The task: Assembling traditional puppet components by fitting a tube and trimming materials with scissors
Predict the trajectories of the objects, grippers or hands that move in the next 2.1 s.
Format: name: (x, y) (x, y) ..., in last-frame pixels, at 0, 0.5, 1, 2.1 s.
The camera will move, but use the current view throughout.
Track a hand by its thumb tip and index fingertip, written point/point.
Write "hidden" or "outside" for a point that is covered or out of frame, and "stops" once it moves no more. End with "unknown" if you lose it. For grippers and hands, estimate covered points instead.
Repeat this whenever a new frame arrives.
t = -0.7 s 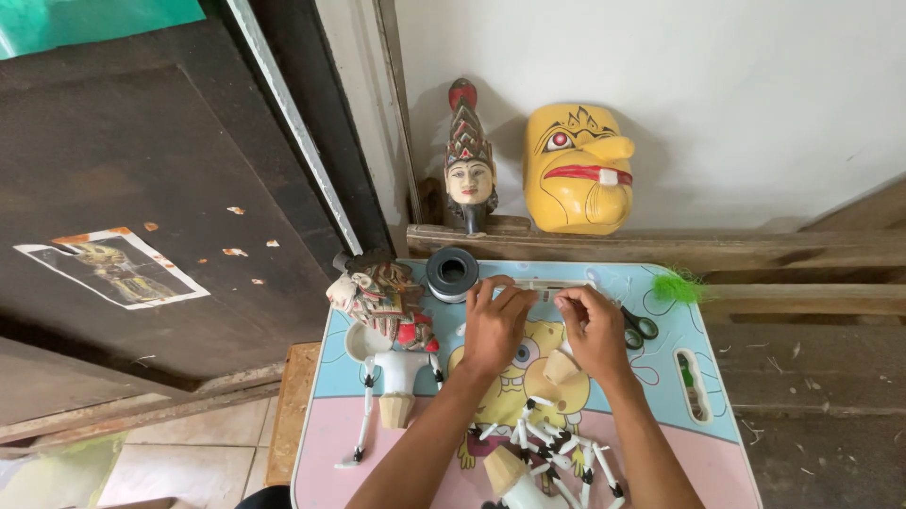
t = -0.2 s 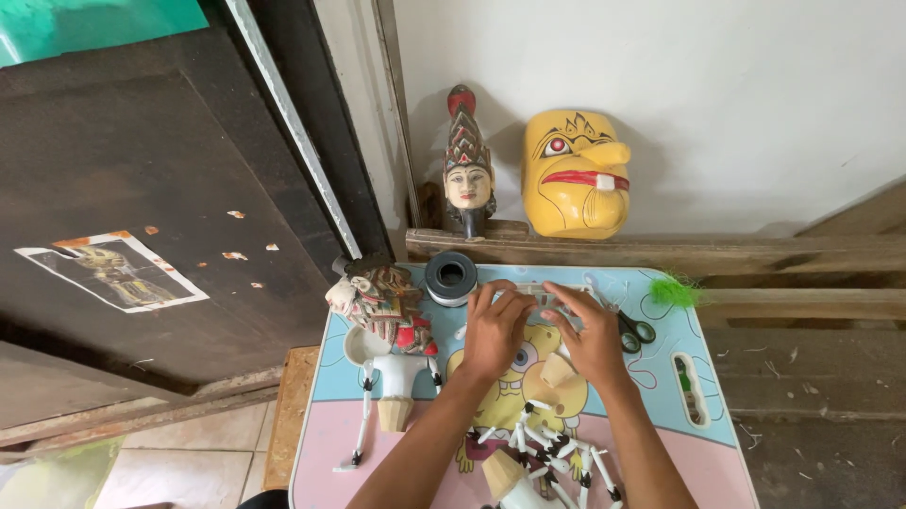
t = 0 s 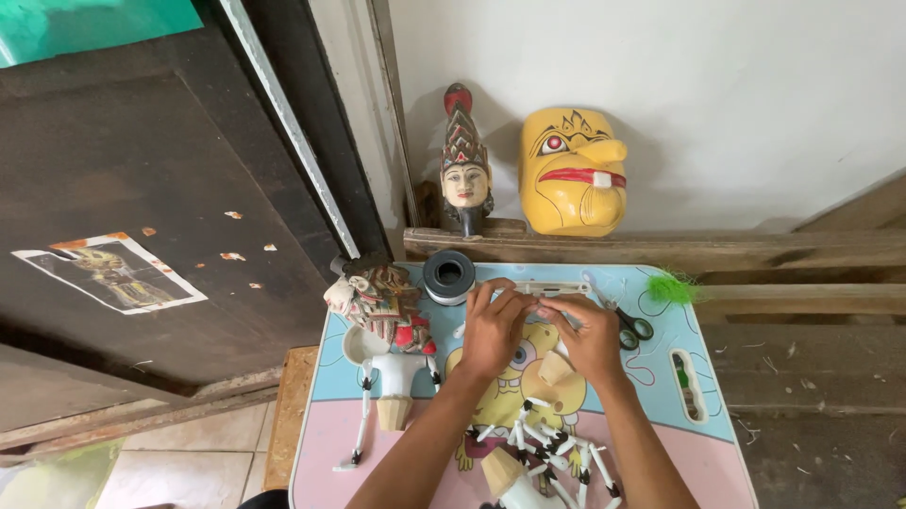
white jointed puppet arm: (534, 307) (535, 309) (494, 308) (494, 308)
bunch of white and black puppet arms: (549, 447) (549, 447) (549, 447) (527, 430)
left hand: (535, 304)/(535, 306) (534, 304)/(537, 307) (547, 419)/(523, 389) (532, 394)/(541, 388)
right hand: (541, 308)/(537, 300) (547, 310)/(543, 304) (562, 292)/(557, 294) (565, 294)/(560, 295)

